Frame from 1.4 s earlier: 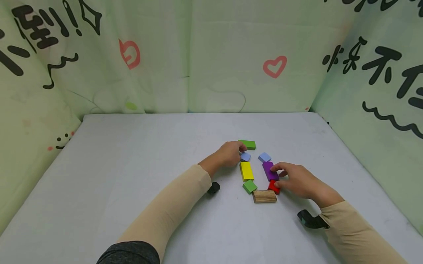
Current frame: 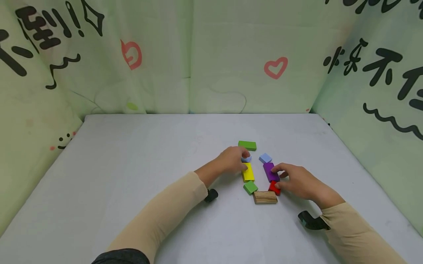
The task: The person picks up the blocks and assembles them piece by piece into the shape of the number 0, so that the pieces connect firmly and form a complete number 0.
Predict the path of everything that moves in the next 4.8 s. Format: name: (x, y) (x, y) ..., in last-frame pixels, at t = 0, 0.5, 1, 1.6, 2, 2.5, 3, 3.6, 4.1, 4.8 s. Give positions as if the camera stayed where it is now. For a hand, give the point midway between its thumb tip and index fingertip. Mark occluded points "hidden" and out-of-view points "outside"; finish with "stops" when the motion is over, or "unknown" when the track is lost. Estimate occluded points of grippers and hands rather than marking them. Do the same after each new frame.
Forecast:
left hand: (253, 162) (255, 172) (257, 176) stops
right hand: (276, 178) (277, 178) (277, 178) (277, 178) (277, 177) (274, 164) (267, 150) (258, 144) (254, 142) (251, 143)

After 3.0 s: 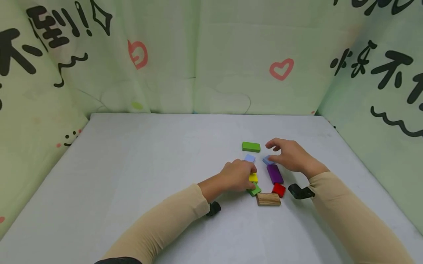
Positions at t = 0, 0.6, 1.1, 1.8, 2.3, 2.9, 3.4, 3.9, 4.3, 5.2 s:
right hand: (271, 152) (262, 145) (258, 144) (255, 145) (259, 146) (260, 148) stops

